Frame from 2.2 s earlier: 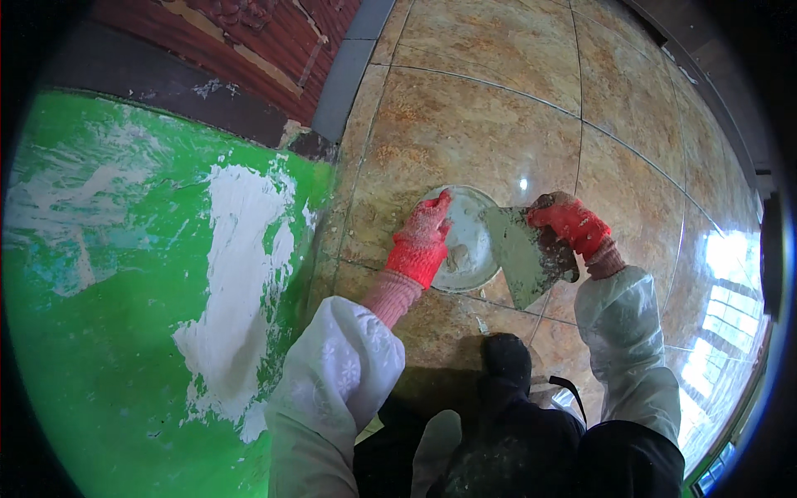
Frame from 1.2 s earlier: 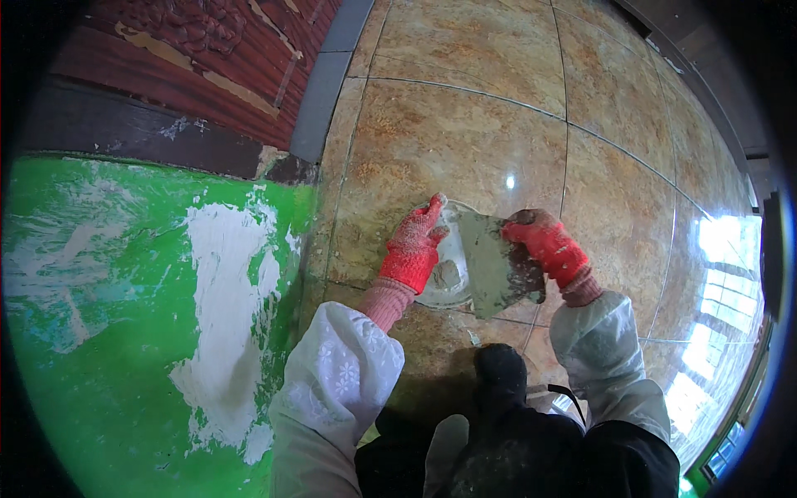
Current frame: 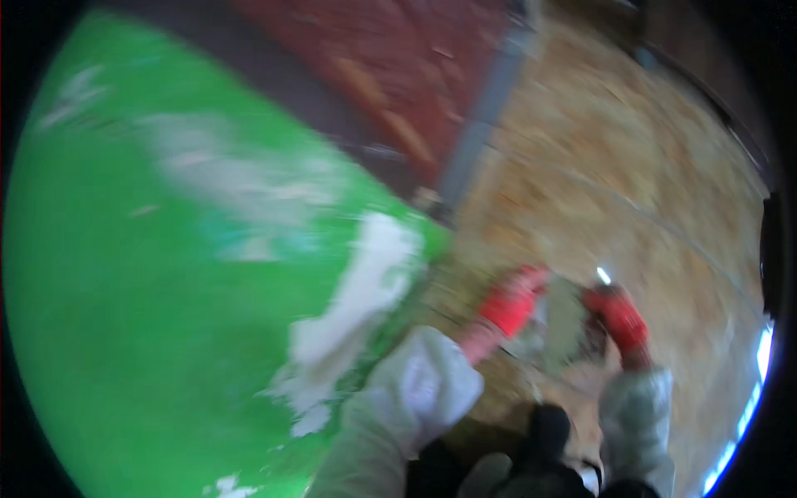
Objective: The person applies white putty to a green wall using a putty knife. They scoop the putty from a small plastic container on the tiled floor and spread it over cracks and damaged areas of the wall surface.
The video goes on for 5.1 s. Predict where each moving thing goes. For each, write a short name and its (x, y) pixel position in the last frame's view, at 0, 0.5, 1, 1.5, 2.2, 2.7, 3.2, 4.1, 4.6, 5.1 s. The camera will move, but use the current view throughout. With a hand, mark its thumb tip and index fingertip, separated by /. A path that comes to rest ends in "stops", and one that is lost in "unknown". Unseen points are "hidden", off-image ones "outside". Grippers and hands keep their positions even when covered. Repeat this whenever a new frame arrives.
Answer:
wide putty knife with dark red handle: (573, 324) (485, 315) (96, 206) (147, 145) (87, 99) (116, 96) (139, 110) (179, 93) (135, 62) (184, 53)
left hand: (541, 283)/(546, 274) (409, 257)/(411, 210) (76, 125)/(76, 74) (74, 117)/(84, 65) (63, 114)/(78, 77) (59, 101)/(68, 82) unknown
right hand: (588, 294)/(590, 304) (516, 279)/(520, 257) (62, 96)/(127, 86) (134, 51)/(180, 59) (75, 155)/(93, 88) (95, 185)/(100, 106) (99, 206)/(94, 133) (104, 213)/(103, 127) (72, 180)/(74, 101) (93, 181)/(102, 129)

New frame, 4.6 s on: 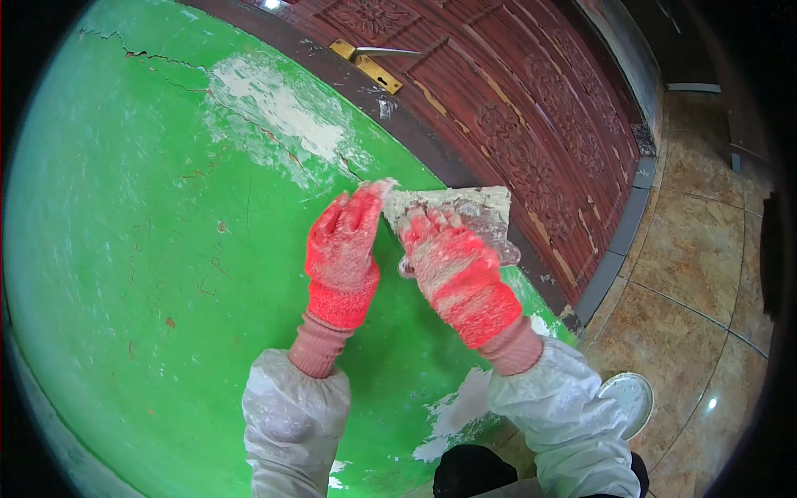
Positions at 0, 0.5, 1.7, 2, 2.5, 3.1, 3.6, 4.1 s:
wide putty knife with dark red handle: (456, 222) (482, 232) (463, 225) (423, 180) (420, 205) (652, 434) (655, 432) (660, 414)
left hand: (358, 244)/(382, 196) (393, 261)/(403, 219) (525, 365)/(524, 340) (532, 358)/(534, 341) (533, 360)/(533, 337) (586, 421)/(588, 401) (605, 416)/(603, 389) (608, 414)/(612, 385)
right hand: (413, 256)/(413, 217) (432, 265)/(433, 242) (456, 270)/(437, 241) (421, 216)/(417, 201) (416, 232)/(403, 212) (663, 419)/(664, 421) (671, 411)/(670, 416) (670, 394)/(675, 392)

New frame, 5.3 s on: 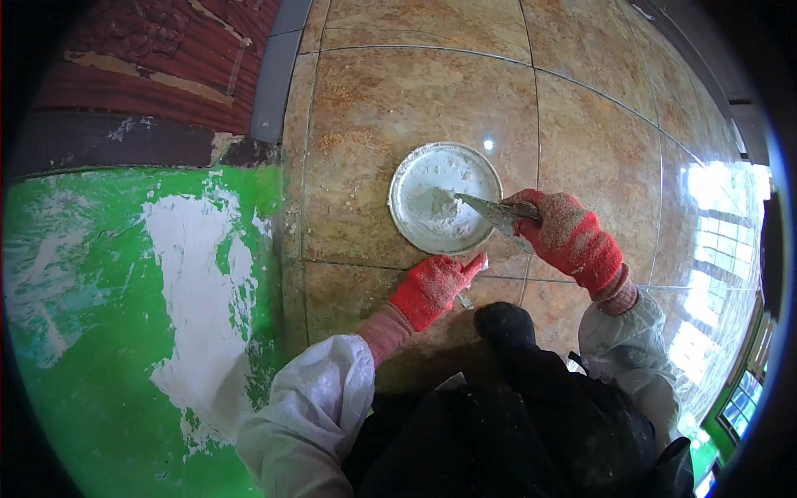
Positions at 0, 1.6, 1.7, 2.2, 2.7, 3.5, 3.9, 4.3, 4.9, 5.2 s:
wide putty knife with dark red handle: (501, 215) (460, 197) (471, 198) (480, 208) (454, 200) (495, 218) (499, 209) (491, 205) (506, 182) (448, 97)
left hand: (451, 287)/(476, 255) (418, 199)/(402, 168) (420, 198)/(400, 166) (447, 221)/(421, 173) (441, 222)/(411, 173) (436, 217)/(433, 168) (442, 212)/(445, 189) (441, 187)/(432, 181) (450, 179)/(448, 164) (201, 151)/(179, 86)
right hand: (520, 221)/(514, 210) (476, 201)/(474, 189) (488, 195)/(484, 179) (493, 214)/(491, 193) (470, 216)/(468, 209) (498, 207)/(498, 196) (504, 187)/(510, 177) (506, 194)/(493, 172) (530, 179)/(511, 162) (517, 63)/(491, 56)

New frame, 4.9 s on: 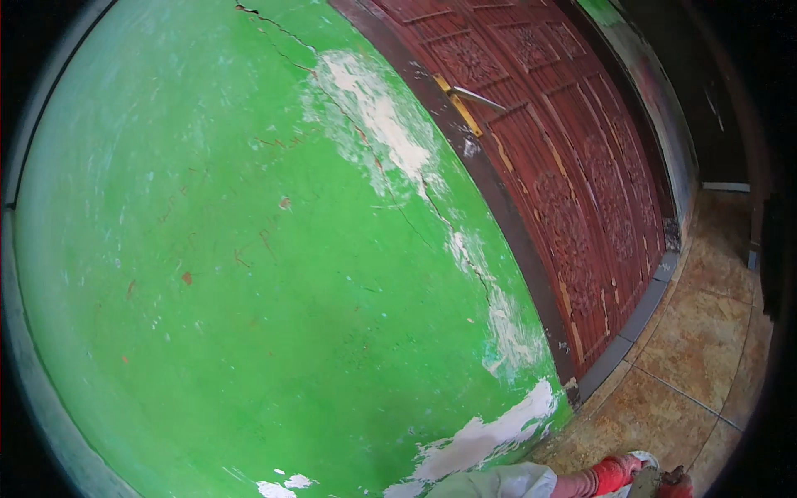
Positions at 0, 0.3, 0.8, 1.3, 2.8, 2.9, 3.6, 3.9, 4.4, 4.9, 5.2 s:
wide putty knife with dark red handle: (653, 486) (653, 418) (553, 247) (436, 190) (449, 196) (451, 194) (463, 204) (471, 214) (470, 224) (466, 230) (456, 238)
left hand: (631, 473)/(637, 465) (595, 389)/(602, 368) (421, 197)/(421, 174) (422, 207)/(417, 197) (282, 272)/(277, 254) (281, 276)/(277, 256) (313, 274)/(313, 253) (323, 272)/(328, 253) (325, 276)/(330, 253) (327, 280)/(334, 257) (362, 285)/(370, 257)
right hand: (664, 486)/(664, 476) (681, 409)/(678, 404) (564, 267)/(563, 248) (423, 234)/(432, 182) (431, 242)/(435, 190) (437, 241)/(438, 190) (458, 261)/(451, 211) (460, 269)/(457, 217) (461, 278)/(455, 223) (445, 267)/(448, 217) (432, 283)/(436, 237)

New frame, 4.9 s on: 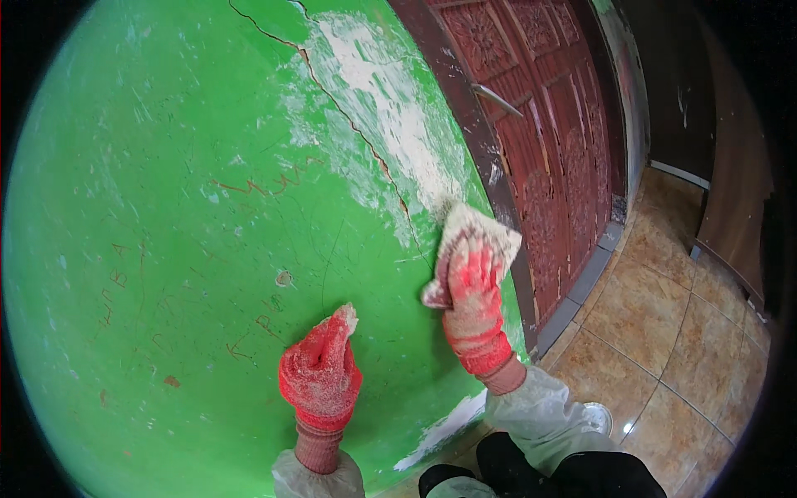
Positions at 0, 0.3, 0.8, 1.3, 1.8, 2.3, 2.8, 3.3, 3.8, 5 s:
wide putty knife with dark red handle: (471, 251) (463, 263) (471, 245) (471, 247) (490, 242) (478, 241) (476, 233) (517, 280) (529, 369) (530, 252)
left hand: (338, 335)/(348, 316) (383, 338)/(392, 313) (457, 282)/(417, 243) (442, 343)/(406, 307) (455, 295)/(419, 264) (413, 345)/(381, 316) (395, 378)/(359, 350) (428, 377)/(396, 345) (529, 359)/(531, 328) (443, 244)/(441, 224)
right hand: (445, 286)/(456, 241) (436, 306)/(443, 264) (435, 292)/(448, 247) (440, 289)/(454, 245) (461, 289)/(489, 236) (463, 287)/(462, 241) (465, 275)/(457, 231) (545, 304)/(541, 306) (519, 394)/(501, 373) (528, 286)/(538, 238)

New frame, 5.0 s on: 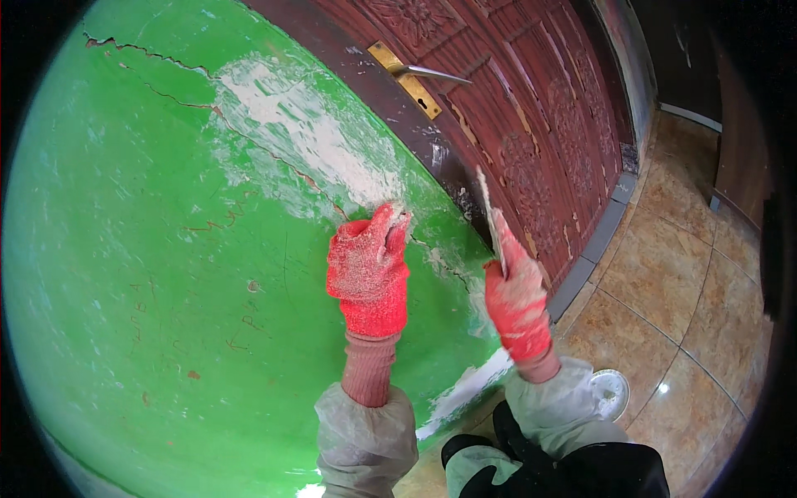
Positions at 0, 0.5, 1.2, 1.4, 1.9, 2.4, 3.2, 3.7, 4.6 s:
wide putty knife with dark red handle: (493, 227) (475, 251) (422, 242) (423, 239) (420, 224) (443, 253) (441, 259) (438, 249) (396, 192)
left hand: (396, 232)/(389, 214) (393, 239)/(391, 216) (361, 251)/(354, 226) (314, 296)/(308, 273) (320, 295)/(316, 280) (328, 294)/(326, 280) (331, 287)/(326, 273) (333, 288)/(327, 272) (302, 291)/(295, 275)
right hand: (496, 261)/(498, 212) (491, 277)/(478, 235) (411, 291)/(411, 240) (408, 284)/(404, 236) (403, 268)/(399, 221) (419, 286)/(417, 246) (431, 290)/(419, 249) (419, 276)/(411, 238) (379, 225)/(368, 185)

